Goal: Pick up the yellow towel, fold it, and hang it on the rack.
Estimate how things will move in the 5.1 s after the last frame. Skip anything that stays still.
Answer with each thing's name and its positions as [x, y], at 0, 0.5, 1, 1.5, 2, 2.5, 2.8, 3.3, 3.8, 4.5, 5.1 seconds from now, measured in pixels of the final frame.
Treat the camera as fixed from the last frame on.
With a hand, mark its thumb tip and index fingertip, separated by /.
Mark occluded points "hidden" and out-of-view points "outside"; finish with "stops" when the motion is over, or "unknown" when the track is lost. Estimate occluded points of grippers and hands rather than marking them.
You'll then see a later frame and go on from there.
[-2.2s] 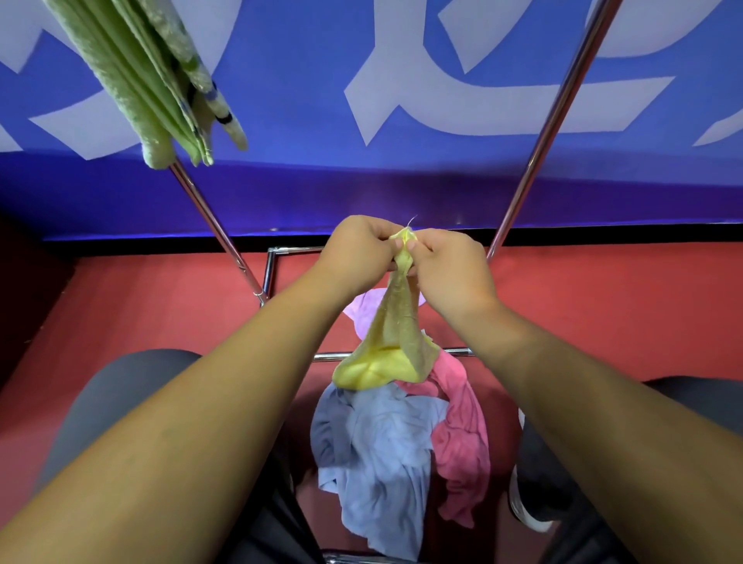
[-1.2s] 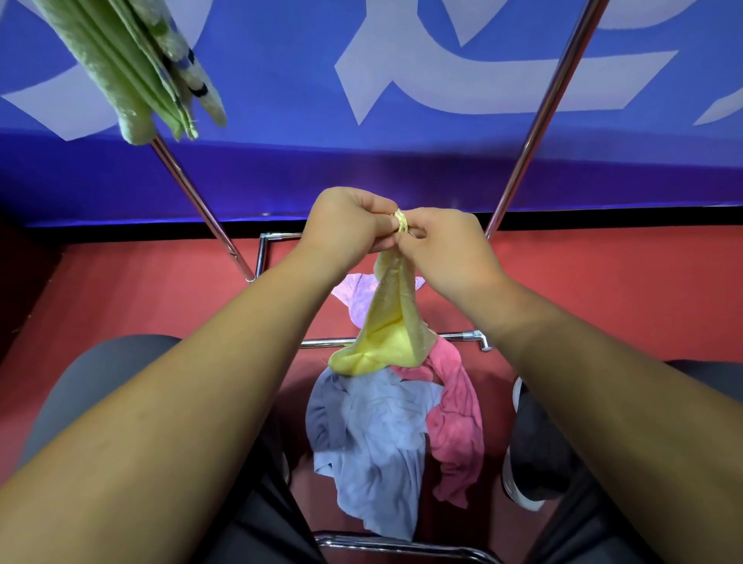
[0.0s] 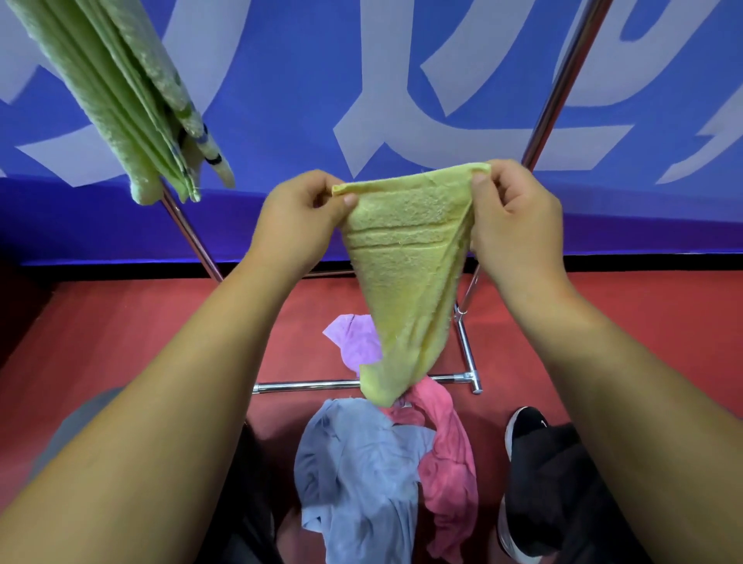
yellow towel: [406, 267] [401, 223] [388, 217] [406, 214] [408, 249] [403, 268] [399, 276] [394, 271] [405, 251] [410, 236] [452, 247]
left hand: [348, 198]/[347, 206] [328, 114]/[340, 107] [313, 105]/[325, 98] [319, 143]/[319, 142] [339, 153]/[343, 162] [387, 167]/[398, 167] [393, 189]/[420, 157] [406, 176]/[386, 157] [390, 155]/[393, 159] [396, 139]/[400, 139] [431, 234]/[440, 232]
right hand: [486, 174]/[469, 190] [499, 123]/[492, 119] [497, 109]/[485, 101] [485, 129]/[469, 127] [478, 140]/[465, 152] [418, 165]/[410, 154] [419, 177]/[405, 157] [417, 180]/[402, 164] [454, 154]/[432, 139] [457, 134]/[451, 135] [506, 141]/[496, 144]

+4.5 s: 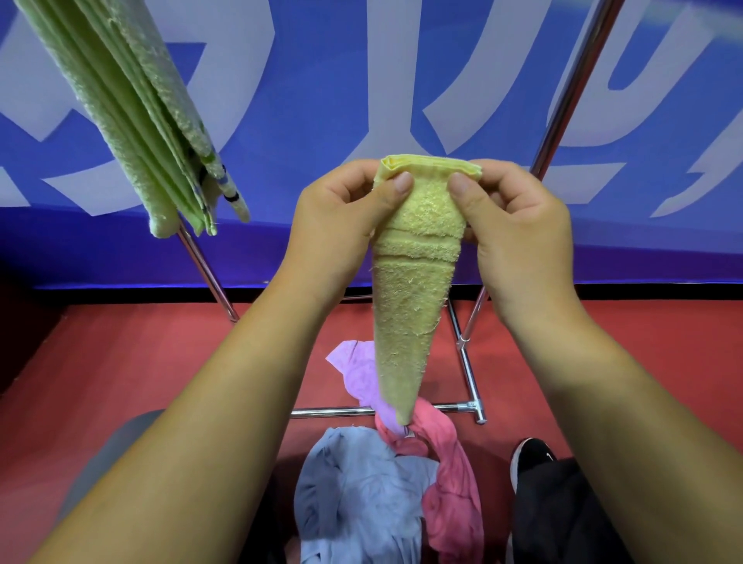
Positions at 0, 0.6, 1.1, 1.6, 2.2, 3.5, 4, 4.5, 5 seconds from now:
yellow towel: [413, 273] [453, 282] [429, 327] [391, 323] [426, 313] [412, 315] [413, 317] [409, 313] [412, 276]
left hand: [400, 185]/[404, 185] [433, 270]/[442, 266] [409, 254]/[413, 268] [362, 246]/[374, 246] [419, 269]/[427, 267] [397, 262]/[400, 258] [393, 265]/[402, 241] [370, 259]/[367, 235] [427, 300]/[412, 296]
right hand: [456, 182]/[451, 183] [502, 187]/[493, 188] [465, 249]/[430, 297] [404, 269]/[402, 283] [452, 243]/[442, 254] [427, 265]/[417, 244] [434, 263]/[422, 232] [434, 265]/[421, 227] [440, 271]/[431, 220]

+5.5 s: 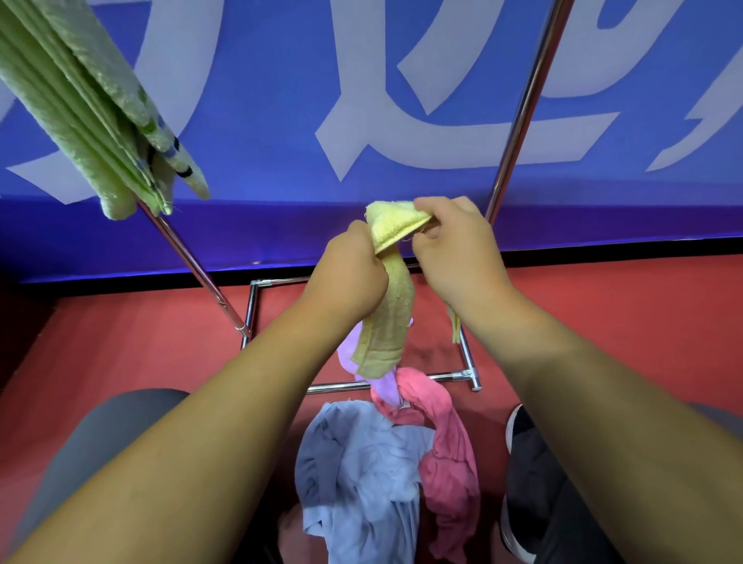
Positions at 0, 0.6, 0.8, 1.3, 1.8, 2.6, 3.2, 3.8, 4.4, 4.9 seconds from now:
yellow towel: [392, 285] [378, 318] [367, 340] [290, 337] [238, 154] [105, 30] [127, 43] outside outside [145, 12]
left hand: [367, 253]/[369, 252] [359, 262]/[352, 271] [336, 278]/[332, 283] [264, 261]/[265, 246] outside outside outside outside/[90, 12] [153, 127]/[169, 139] [141, 159]/[155, 157]
right hand: [428, 239]/[412, 208] [407, 268]/[411, 273] [389, 289]/[385, 284] [345, 258]/[350, 259] outside outside outside outside [220, 126]/[211, 134] [234, 128]/[242, 143]

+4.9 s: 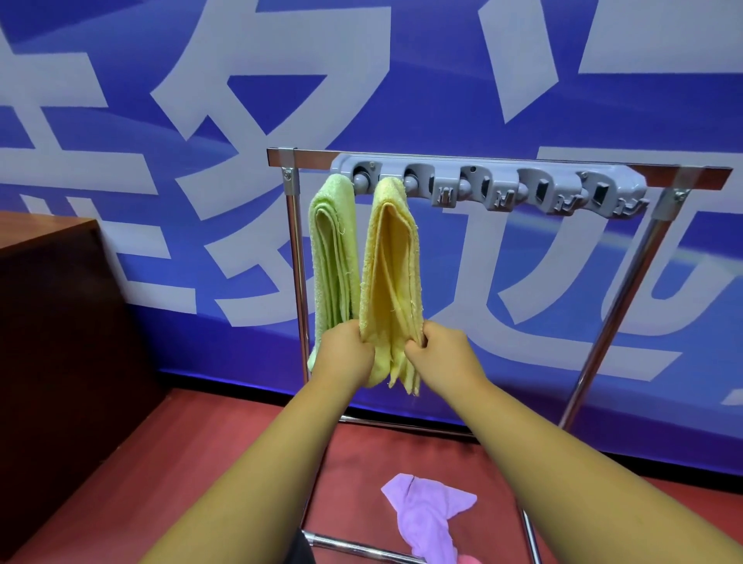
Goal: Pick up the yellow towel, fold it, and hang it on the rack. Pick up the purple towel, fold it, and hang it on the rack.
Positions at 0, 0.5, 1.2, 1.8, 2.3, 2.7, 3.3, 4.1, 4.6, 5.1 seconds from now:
yellow towel: [390, 285] [392, 277] [390, 274] [408, 361] stops
purple towel: [426, 512] [426, 512] [426, 512] [426, 512] [426, 512] [426, 512] [426, 512] [439, 506] [479, 523] [509, 538]
left hand: [358, 350]/[369, 352] [394, 362]/[403, 353] [376, 361]/[388, 362] [373, 403]/[376, 404] [402, 465]/[406, 480] [427, 524]/[426, 531] outside outside/[457, 548] [464, 495]/[457, 481] [485, 469]/[483, 461]
right hand: [415, 343]/[420, 354] [404, 350]/[399, 359] [402, 349]/[408, 366] [426, 392]/[412, 382] [451, 456]/[439, 457] [467, 521]/[463, 528] outside [458, 542]/[458, 545] [488, 475]/[486, 478] [501, 443]/[492, 443]

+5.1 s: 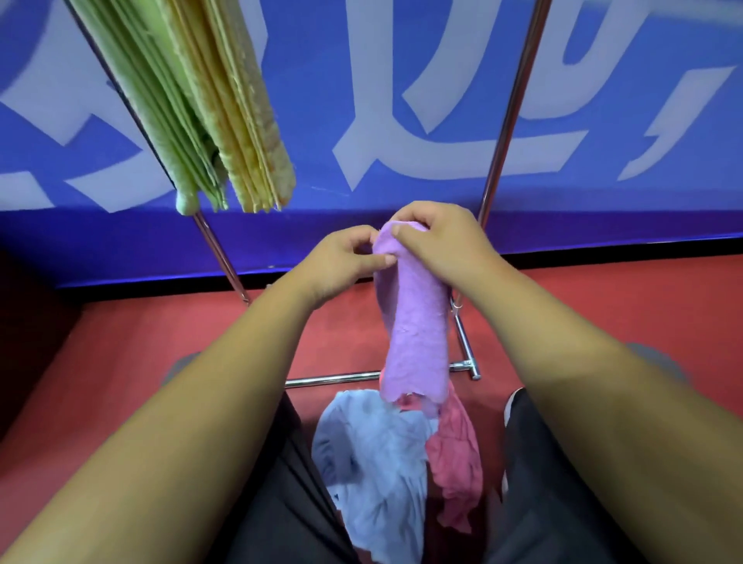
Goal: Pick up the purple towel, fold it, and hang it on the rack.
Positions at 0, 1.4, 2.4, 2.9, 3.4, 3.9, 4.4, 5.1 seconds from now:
purple towel: [414, 312] [403, 304] [403, 311] [406, 305] [413, 307] [402, 316] [407, 311] [387, 320]
left hand: [390, 263]/[389, 257] [401, 267]/[390, 267] [396, 251]/[391, 252] [393, 267]/[387, 264] [387, 264]/[385, 265] [394, 259]/[400, 257] [349, 281]/[357, 281] [367, 240]/[369, 249]
right hand: [399, 229]/[391, 232] [424, 278]/[423, 267] [412, 255]/[410, 254] [429, 231]/[427, 241] [432, 237]/[434, 253] [404, 257]/[400, 257] [421, 249]/[422, 255] [393, 301]/[390, 300]

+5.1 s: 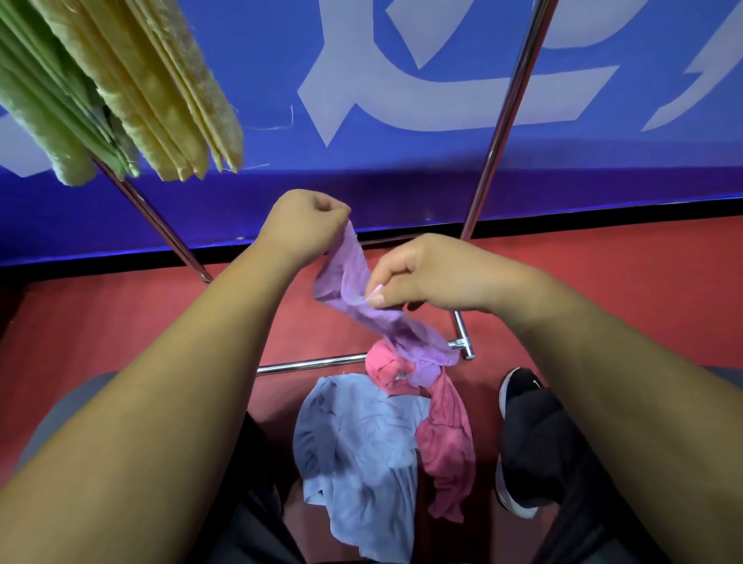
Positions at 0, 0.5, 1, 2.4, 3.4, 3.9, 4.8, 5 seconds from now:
purple towel: [371, 308] [386, 311] [390, 308] [411, 256] [393, 168] [404, 188] [409, 109] [415, 156]
left hand: [342, 216]/[346, 226] [366, 246]/[380, 219] [386, 256]/[390, 242] [342, 194]/[344, 194] [308, 97]/[318, 86] [270, 25]/outside unknown
right hand: [377, 299]/[373, 297] [395, 263]/[395, 254] [399, 252]/[403, 245] [472, 170]/[465, 171] [487, 94]/[482, 82] outside unknown

